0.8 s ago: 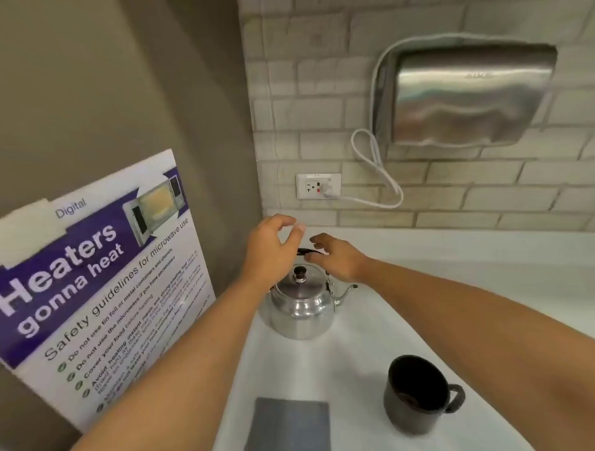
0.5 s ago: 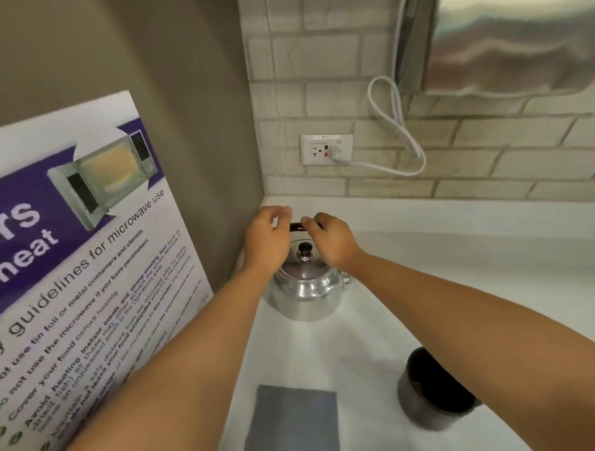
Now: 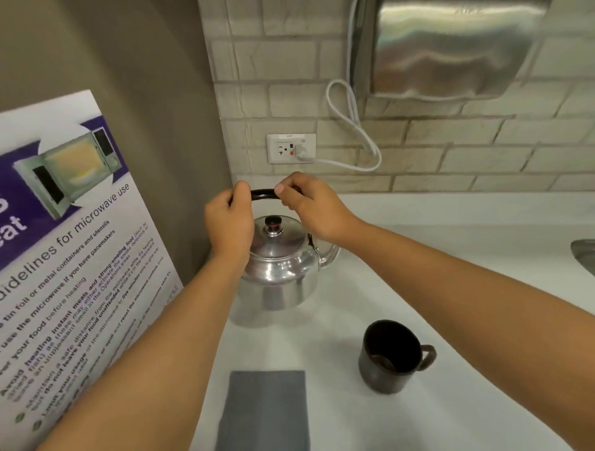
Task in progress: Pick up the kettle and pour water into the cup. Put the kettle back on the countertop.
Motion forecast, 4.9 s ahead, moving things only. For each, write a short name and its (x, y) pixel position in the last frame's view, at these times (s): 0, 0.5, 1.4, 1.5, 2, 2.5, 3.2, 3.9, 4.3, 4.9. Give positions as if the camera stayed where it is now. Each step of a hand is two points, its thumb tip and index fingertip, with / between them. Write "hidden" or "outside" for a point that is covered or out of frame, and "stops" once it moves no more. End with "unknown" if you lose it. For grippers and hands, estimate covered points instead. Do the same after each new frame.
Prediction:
silver kettle with black handle: (276, 261) (287, 328) (310, 357) (310, 356) (300, 344) (306, 342) (310, 353) (294, 299) (283, 266) (279, 267)
left hand: (245, 188)/(244, 211) (251, 234)/(247, 269) (324, 240)/(316, 258) (330, 237)/(319, 259) (327, 225)/(313, 251) (339, 224)/(323, 251) (315, 232)/(303, 265) (252, 213)/(246, 236) (257, 206)/(255, 221) (249, 215)/(255, 215)
right hand: (277, 185)/(277, 196) (427, 297)/(415, 316) (415, 320)/(423, 351) (414, 321)/(423, 352) (414, 321)/(423, 351) (414, 321)/(422, 350) (415, 321)/(421, 351) (375, 235)/(373, 256) (297, 219)/(296, 216) (295, 216)/(295, 217)

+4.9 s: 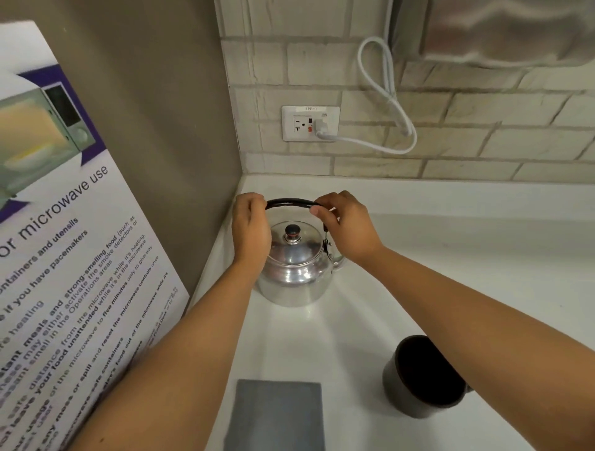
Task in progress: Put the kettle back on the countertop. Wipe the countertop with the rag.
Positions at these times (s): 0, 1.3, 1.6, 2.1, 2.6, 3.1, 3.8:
gray folded rag: (277, 418) (277, 418) (272, 427) (267, 357) outside (499, 378) outside
left hand: (261, 202)/(268, 203) (302, 351)/(294, 339) (315, 448)/(296, 386) (305, 366)/(288, 330) outside (351, 431)/(328, 380) (350, 433)/(324, 378)
right hand: (314, 206)/(313, 206) (438, 288)/(428, 266) (499, 437)/(500, 389) outside/(490, 397) outside (495, 391)/(494, 347) outside/(522, 443)

